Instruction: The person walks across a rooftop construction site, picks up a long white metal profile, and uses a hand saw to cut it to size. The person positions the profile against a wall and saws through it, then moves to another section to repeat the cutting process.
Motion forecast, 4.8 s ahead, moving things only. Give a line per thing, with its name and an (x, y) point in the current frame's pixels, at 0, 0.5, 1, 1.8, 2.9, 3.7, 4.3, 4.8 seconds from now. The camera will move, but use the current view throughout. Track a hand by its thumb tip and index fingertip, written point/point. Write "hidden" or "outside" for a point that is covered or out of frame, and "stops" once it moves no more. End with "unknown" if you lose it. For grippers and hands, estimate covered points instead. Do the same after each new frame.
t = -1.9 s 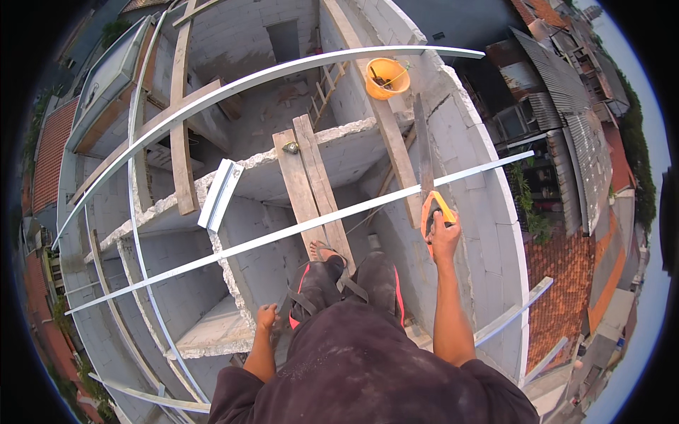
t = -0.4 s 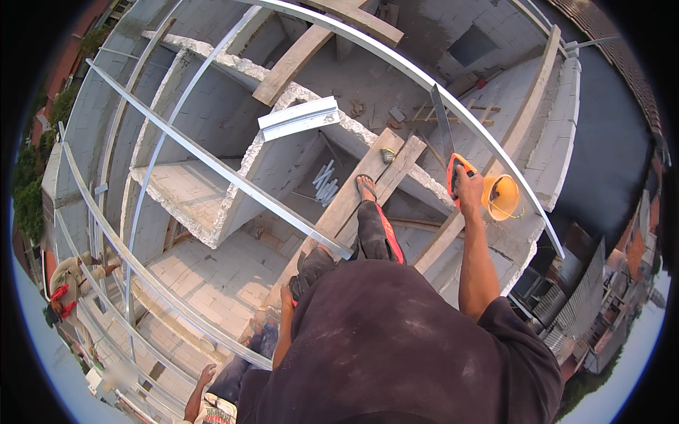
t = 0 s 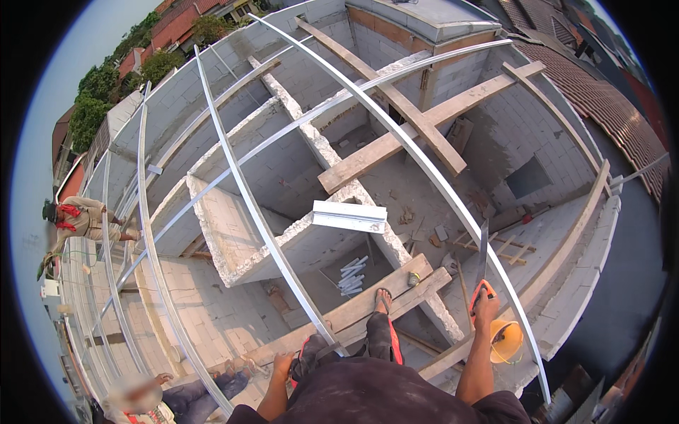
hand saw with orange and yellow handle: (481, 273) (484, 279) (476, 276) (452, 307) (440, 275) (463, 191) (422, 128) (412, 129)
left hand: (293, 352)/(287, 352) (296, 338)/(283, 342) (283, 351)/(275, 356) (316, 318)/(314, 320) (304, 349)/(304, 352) (313, 280)/(298, 290) (287, 258)/(265, 268) (289, 249)/(265, 261)
right hand: (484, 287)/(482, 288) (487, 293)/(484, 300) (476, 300)/(476, 300) (456, 338)/(458, 336) (449, 302)/(448, 305) (456, 212)/(460, 211) (410, 156)/(418, 148) (406, 155)/(412, 148)

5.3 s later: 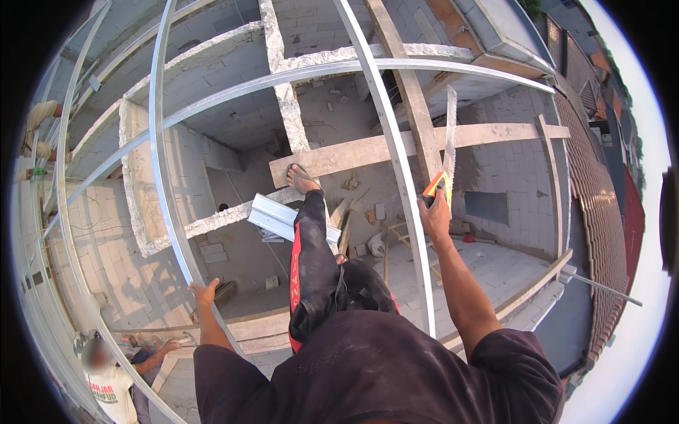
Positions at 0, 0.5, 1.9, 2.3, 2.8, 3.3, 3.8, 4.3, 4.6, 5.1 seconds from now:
hand saw with orange and yellow handle: (449, 161) (441, 129) (504, 36) (552, 114) (527, 108) (486, 93) (489, 97) (484, 81) (452, 39) (434, 19)
left hand: (217, 279)/(189, 281) (205, 253)/(174, 258) (195, 224)/(185, 247) (198, 222)/(186, 249) (261, 139)/(235, 154) (389, 84)/(358, 81) (365, 65)/(349, 66) (357, 64)/(344, 65) (355, 66)/(341, 67) (358, 68)/(346, 71)
right hand: (421, 201)/(435, 193) (422, 159)/(435, 157) (497, 48)/(512, 60) (542, 118)/(554, 133) (528, 124)/(531, 131) (476, 112)/(484, 109) (486, 111)/(491, 109) (497, 95)/(497, 91) (470, 46)/(473, 50) (439, 16)/(445, 23)

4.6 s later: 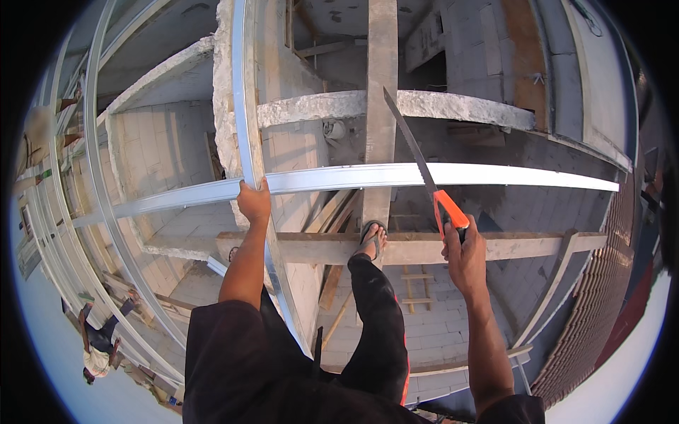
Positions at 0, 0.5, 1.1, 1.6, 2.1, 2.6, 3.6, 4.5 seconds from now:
hand saw with orange and yellow handle: (429, 182) (415, 111) (417, 73) (430, 62) (497, 60) (493, 14) outside hidden
left hand: (265, 180)/(247, 183) (269, 183)/(253, 187) (273, 185)/(261, 189) (267, 73)/(233, 78) outside/(243, 5) outside outside outside
right hand: (449, 225)/(454, 228) (430, 109)/(443, 124) (441, 66)/(455, 84) (452, 56)/(463, 76) (526, 91)/(533, 103) (525, 19)/(530, 39) outside unknown

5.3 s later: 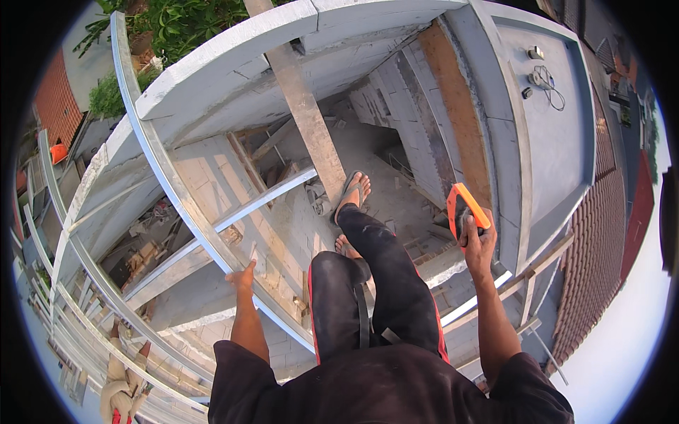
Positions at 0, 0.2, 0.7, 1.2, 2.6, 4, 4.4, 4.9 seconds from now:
hand saw with orange and yellow handle: (443, 178) (448, 127) (443, 12) (428, 15) (431, 19) outside stops
left hand: (255, 262)/(227, 277) (255, 261)/(227, 279) (247, 272)/(220, 284) (239, 232)/(215, 238) (312, 66)/(290, 45) outside unknown
right hand: (471, 214)/(468, 213) (479, 175)/(476, 173) (472, 34)/(468, 40) (458, 32)/(455, 36) (455, 40)/(449, 41) (437, 19)/(436, 20) (418, 5)/(422, 2) (422, 1)/outside

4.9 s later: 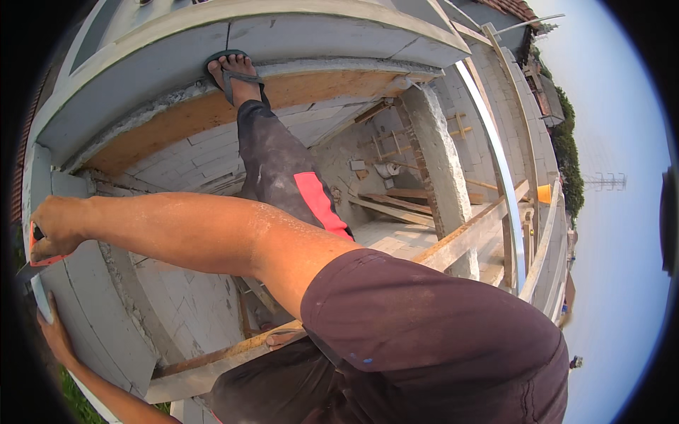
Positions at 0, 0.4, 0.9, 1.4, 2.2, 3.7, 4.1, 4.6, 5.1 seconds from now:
hand saw with orange and yellow handle: (34, 263) (37, 267) (50, 264) (30, 267) (46, 265) (38, 265) (44, 259) stops
left hand: (51, 289)/(40, 298) (59, 273)/(41, 291) (64, 272)/(43, 288) (64, 273)/(43, 291) (63, 273)/(42, 289) (62, 274)/(40, 286) stops
right hand: (35, 256)/(33, 238) (40, 235)/(49, 226) (60, 225)/(76, 220) (32, 234)/(41, 224) (53, 228)/(66, 222) (41, 220)/(59, 214) (49, 212)/(69, 203) (54, 214)/(74, 209) (57, 222)/(72, 214)

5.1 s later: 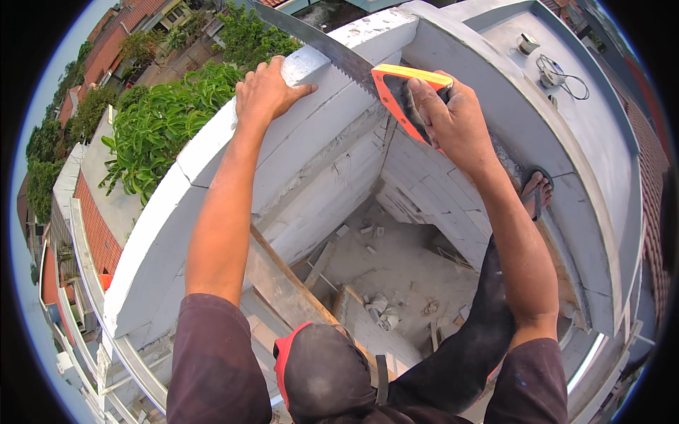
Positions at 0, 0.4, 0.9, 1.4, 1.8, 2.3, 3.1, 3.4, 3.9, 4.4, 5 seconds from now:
hand saw with orange and yellow handle: (359, 70) (374, 90) (371, 84) (360, 78) (386, 102) (369, 84) (407, 137) (356, 81) (362, 87) (362, 100) (413, 145)
left hand: (313, 88)/(279, 59) (310, 88)/(277, 59) (311, 89)/(278, 58) (310, 88)/(278, 58) (309, 88)/(277, 59) (310, 88)/(281, 59) (304, 90)/(274, 60) (308, 88)/(277, 59) (307, 87)/(277, 59) (300, 88)/(269, 59) (300, 88)/(270, 60)
right hand: (422, 95)/(423, 108) (440, 118)/(438, 130) (433, 108)/(434, 122) (425, 97)/(429, 115) (450, 131)/(444, 139) (431, 115)/(435, 128) (471, 183)/(466, 193) (414, 112)/(418, 125) (417, 115)/(420, 128) (422, 130)/(425, 143) (472, 190)/(466, 195)

